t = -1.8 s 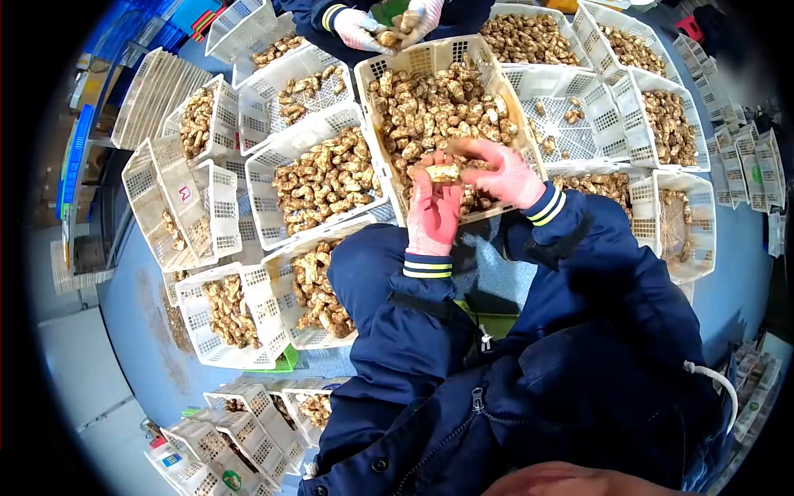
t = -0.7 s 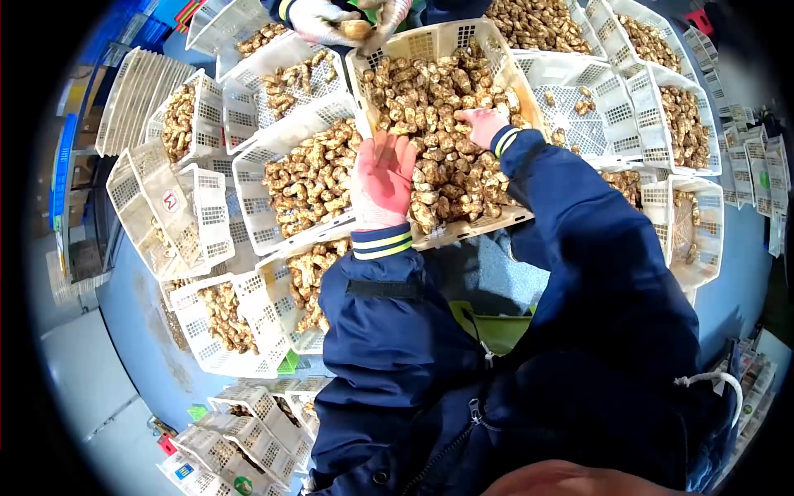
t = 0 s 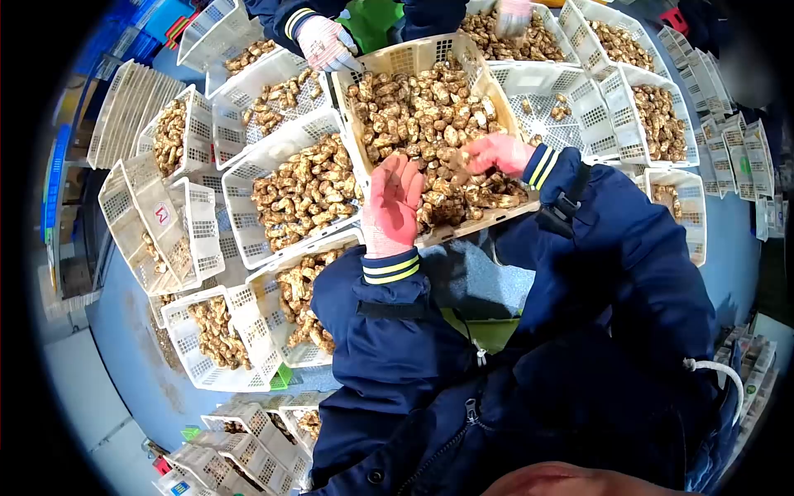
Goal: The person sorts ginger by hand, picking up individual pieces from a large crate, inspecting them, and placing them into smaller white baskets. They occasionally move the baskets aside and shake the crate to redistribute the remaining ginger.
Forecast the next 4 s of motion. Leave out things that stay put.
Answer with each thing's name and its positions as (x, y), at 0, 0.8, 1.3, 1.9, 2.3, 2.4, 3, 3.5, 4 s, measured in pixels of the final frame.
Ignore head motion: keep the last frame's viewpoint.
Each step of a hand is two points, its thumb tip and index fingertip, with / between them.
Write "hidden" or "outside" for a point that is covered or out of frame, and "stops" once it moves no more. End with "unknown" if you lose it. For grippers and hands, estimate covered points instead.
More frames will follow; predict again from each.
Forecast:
small tan ginger piece: (460, 161) (476, 125) (476, 127) hidden hidden hidden hidden hidden hidden
knobby cream ginger piece: hidden hidden hidden hidden hidden hidden (468, 148) (419, 196) (274, 188)
left hand: (376, 168)/(394, 156) (381, 165)/(398, 153) (382, 163)/(400, 152) (382, 161)/(399, 151) (381, 161)/(399, 151) (379, 162)/(397, 151) (378, 165)/(396, 152) (402, 171)/(409, 168) (254, 177)/(267, 172)
right hand: (474, 164)/(457, 157) (489, 115)/(465, 103) (487, 119)/(466, 109) (525, 74)/(518, 72) (478, 133)/(473, 124) (474, 133)/(468, 117) (476, 150)/(452, 128) (440, 134)/(433, 121) (447, 155)/(443, 142)

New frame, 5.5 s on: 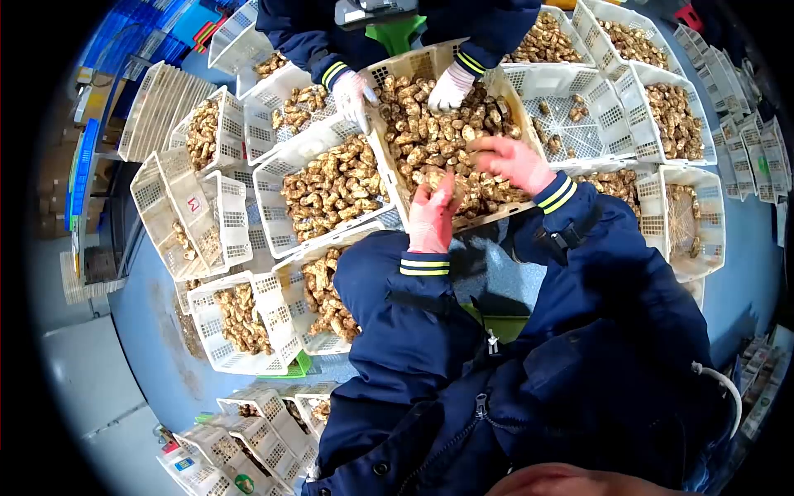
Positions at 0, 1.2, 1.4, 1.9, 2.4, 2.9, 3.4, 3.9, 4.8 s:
plump pale ginger piece: hidden hidden hidden hidden (445, 158) (452, 163) (442, 175) (452, 163) hidden
left hand: (441, 176)/(439, 170) (358, 200)/(375, 181) (350, 204)/(367, 183) (334, 206)/(351, 185) (359, 189)/(376, 174) (425, 169)/(451, 172) (423, 175)/(420, 159) (405, 174)/(416, 164) (391, 177)/(400, 164)
right hand: (482, 161)/(470, 141) (358, 117)/(356, 106) (410, 126)/(402, 123) (417, 156)/(410, 153) (453, 150)/(435, 140) (466, 171)/(444, 149) (463, 177)/(450, 157) (469, 160)/(456, 161) (516, 70)/(499, 71)

